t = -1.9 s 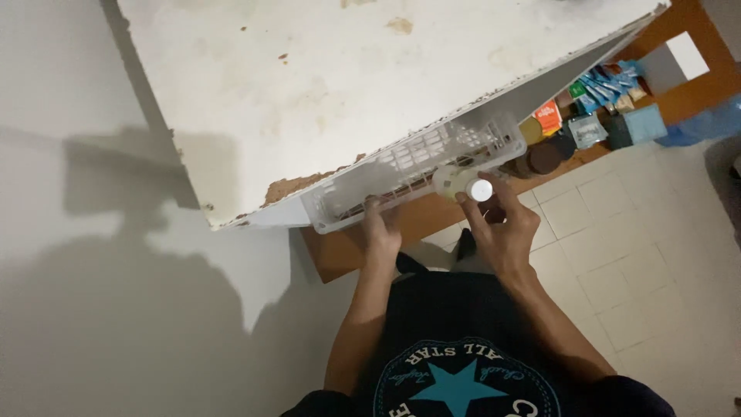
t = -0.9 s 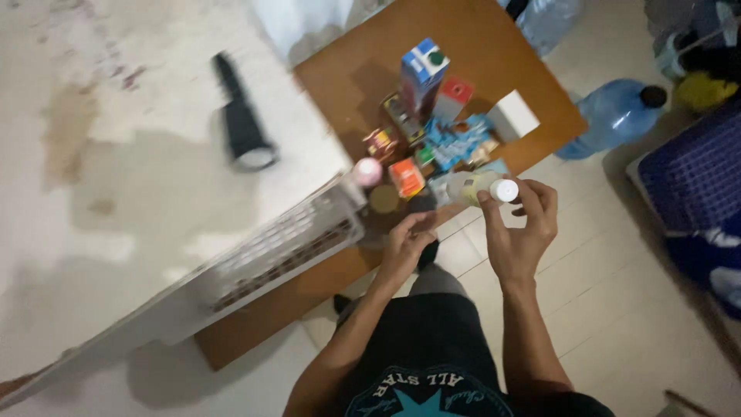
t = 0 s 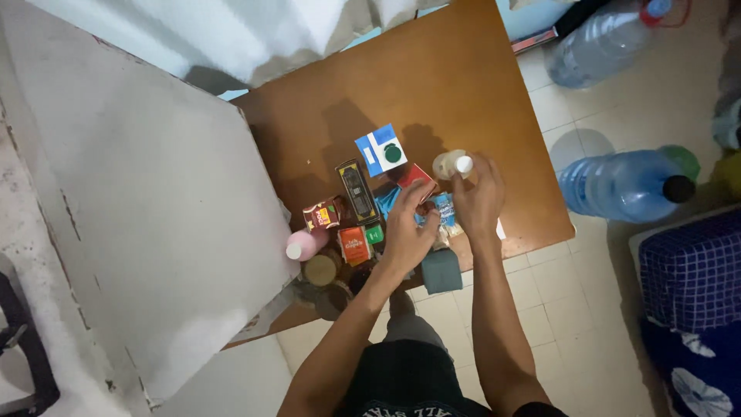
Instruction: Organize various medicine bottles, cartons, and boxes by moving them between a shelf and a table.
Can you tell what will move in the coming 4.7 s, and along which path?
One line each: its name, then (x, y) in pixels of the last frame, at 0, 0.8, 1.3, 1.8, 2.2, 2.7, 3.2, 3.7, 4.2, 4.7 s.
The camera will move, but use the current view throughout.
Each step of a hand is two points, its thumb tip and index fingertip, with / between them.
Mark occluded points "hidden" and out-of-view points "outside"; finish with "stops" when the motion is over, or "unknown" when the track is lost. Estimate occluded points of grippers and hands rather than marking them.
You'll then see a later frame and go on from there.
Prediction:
white plastic basket: (223, 272) (223, 272) (223, 272) (233, 262) (240, 276) (232, 303) (207, 300) (202, 283) (198, 293) (198, 293)
pale drink bottle with white cap: hidden hidden hidden hidden hidden (166, 287) (147, 340) (200, 342) (238, 362) (440, 280)
left hand: (435, 212)/(432, 183) (400, 261)/(398, 237) (199, 348)/(214, 341) (192, 305)/(205, 297) (209, 325)/(213, 327) (202, 373)/(204, 371) (187, 356)/(187, 346) (181, 305)/(187, 297) (197, 340)/(213, 329) (354, 327)/(366, 314)
right hand: (455, 173)/(468, 155) (448, 223)/(464, 201) (228, 388)/(219, 377) (132, 390)/(128, 376) (111, 346)/(116, 330) (110, 327)/(123, 311) (69, 402)/(84, 383) (118, 409)/(139, 394) outside/(190, 414) (420, 335)/(448, 328)

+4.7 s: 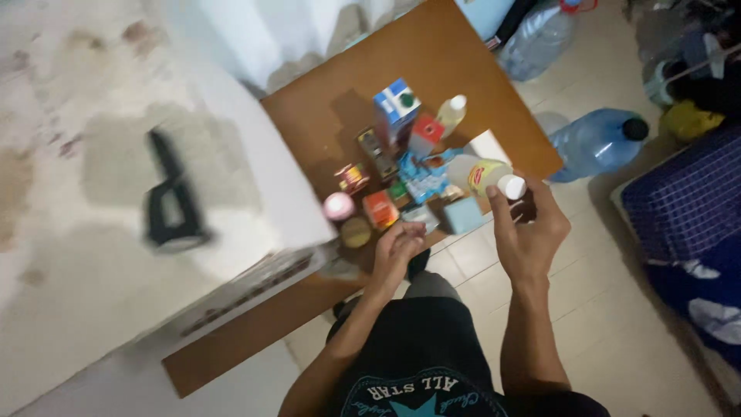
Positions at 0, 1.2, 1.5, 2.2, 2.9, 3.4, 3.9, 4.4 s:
white plastic basket: (249, 290) (249, 290) (249, 290) (249, 290) (241, 277) (246, 301) (253, 306) (246, 303)
pale drink bottle with white cap: (484, 176) (485, 108) (475, 114) stops
pale drink bottle with white cap: hidden hidden hidden hidden hidden (154, 299) (171, 297) (134, 358)
left hand: (418, 240)/(424, 229) (480, 140)/(473, 125) (471, 161)/(467, 147) (226, 332)/(238, 313) (243, 310)/(254, 304) (258, 361)/(269, 356) (271, 371)/(274, 378) (264, 363)/(272, 365)
right hand: (491, 188)/(514, 175) (491, 104)/(501, 87) (496, 110)/(510, 89) (278, 346)/(275, 333) (210, 344)/(211, 330) (168, 309)/(172, 285) (167, 294)/(180, 277) (146, 358)/(154, 333)

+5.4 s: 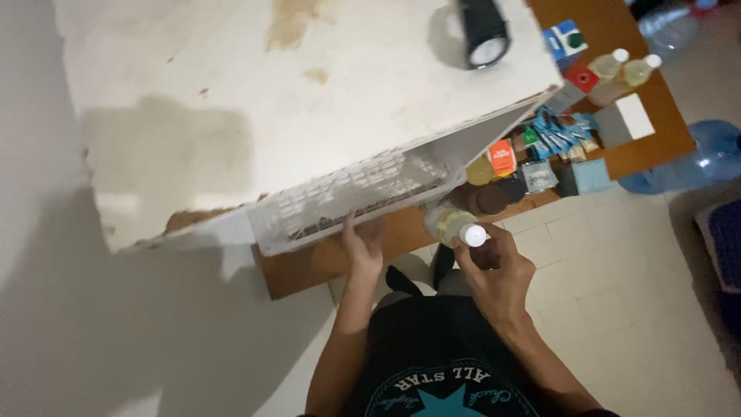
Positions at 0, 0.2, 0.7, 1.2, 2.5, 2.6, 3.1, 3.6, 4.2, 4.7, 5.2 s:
white plastic basket: (357, 199) (366, 195) (366, 195) (366, 195) (366, 195) (366, 195) (366, 195) (363, 181) (366, 202) (371, 220) (371, 223)
pale drink bottle with white cap: (454, 226) (493, 214) (709, 108) outside (633, 41) stops
yellow Tong Tji tea box: (341, 198) (341, 198) (341, 198) (341, 198) (341, 198) (341, 198) (341, 198) (341, 198) (341, 198) (373, 212) (379, 210)
left hand: (353, 213)/(357, 212) (370, 231)/(379, 221) (585, 160)/(584, 153) (688, 34)/(685, 13) (671, 50)/(668, 29) (658, 69)/(658, 45) (407, 218)/(411, 218) (354, 196)/(361, 199) (364, 245)/(365, 244) (376, 283)/(377, 278) (373, 285)/(374, 277)
right hand: (457, 241)/(478, 224) (506, 226)/(527, 211) outside outside (719, 12)/outside (724, 26)/(740, 6) (518, 197)/(517, 184) (401, 245)/(395, 229) (409, 234)/(409, 217) (402, 205)/(392, 170) (407, 199)/(393, 173)

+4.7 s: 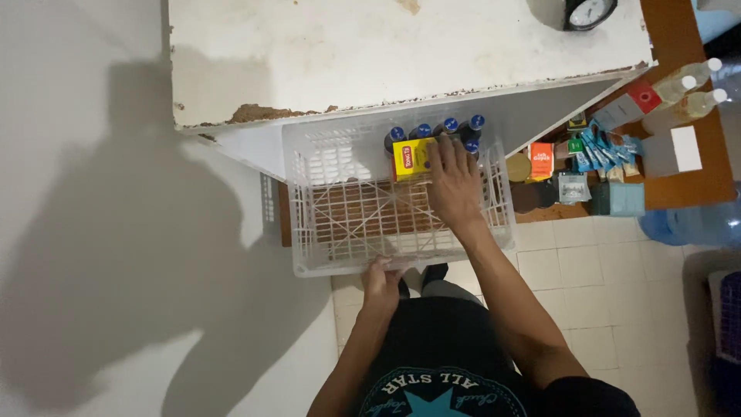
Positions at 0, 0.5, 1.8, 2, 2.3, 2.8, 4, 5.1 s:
white plastic basket: (396, 195) (397, 195) (382, 153) (383, 154) (380, 154) (400, 167) stops
yellow Tong Tji tea box: (424, 158) (425, 163) (496, 202) (491, 205) (483, 205) (496, 221) outside (699, 174)
left hand: (386, 258)/(387, 255) (384, 257)/(386, 250) (375, 164)/(376, 164) (376, 164)/(376, 164) (378, 172)/(381, 176) (487, 216)/(478, 208) (715, 187)/(691, 171) (675, 199)/(665, 184)
right hand: (435, 181)/(434, 143) (440, 178)/(434, 147) (480, 227)/(521, 203) (475, 229)/(512, 205) (468, 230)/(504, 202) (495, 244)/(528, 222) outside (711, 200)/(731, 194)

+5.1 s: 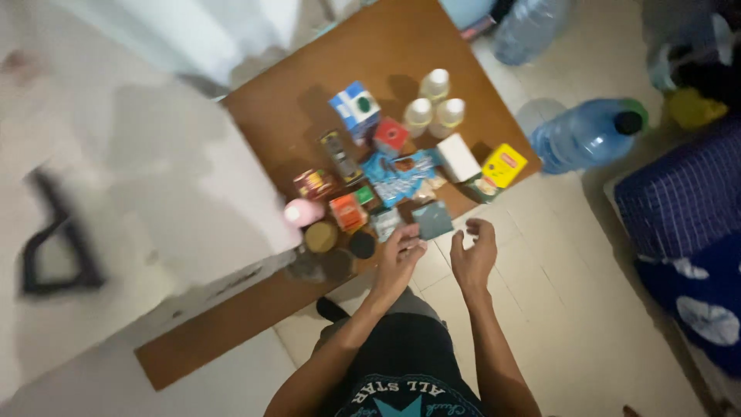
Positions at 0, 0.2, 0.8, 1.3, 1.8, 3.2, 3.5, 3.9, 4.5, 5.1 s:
white plastic basket: (214, 292) (214, 292) (203, 262) (244, 257) (254, 283) (233, 255) (221, 255) stops
orange and yellow tea box: hidden hidden hidden hidden (216, 258) (235, 324) (293, 309) (448, 249) (504, 169) (508, 175)
left hand: (423, 246)/(417, 229) (351, 279)/(352, 265) (146, 308)/(177, 300) (196, 323)/(209, 315) (184, 377)/(206, 367) (141, 321)/(159, 307) (184, 346)/(203, 324) (395, 284)/(403, 265) (483, 204)/(481, 200) (469, 206)/(461, 193)
right hand: (460, 231)/(472, 220) (385, 269)/(388, 262) (146, 370)/(140, 358) (160, 332)/(152, 316) (183, 298)/(164, 271) (162, 400)/(167, 364) (225, 373)/(253, 344) (421, 276)/(468, 260) (493, 171)/(537, 154) (508, 184)/(549, 172)

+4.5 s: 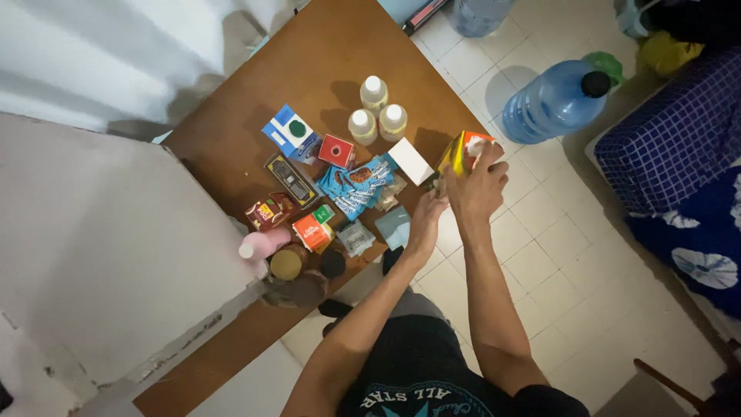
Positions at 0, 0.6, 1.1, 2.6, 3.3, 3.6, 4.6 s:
white plastic basket: (210, 279) (210, 279) (210, 279) (207, 327) (195, 341) (188, 317) (107, 384)
dark bottle with blue cap: hidden hidden hidden (169, 309) (134, 382) outside (203, 283)
left hand: (443, 202)/(444, 197) (428, 206)/(423, 192) (251, 305)/(261, 290) (183, 416)/(191, 407) (191, 398)/(197, 391) (179, 348)/(185, 341) (241, 334)/(254, 310)
right hand: (446, 167)/(489, 144) (461, 181)/(502, 162) (293, 303)/(294, 289) (167, 317)/(172, 301) (126, 386)/(136, 371) outside/(127, 406) (191, 285)/(204, 262)

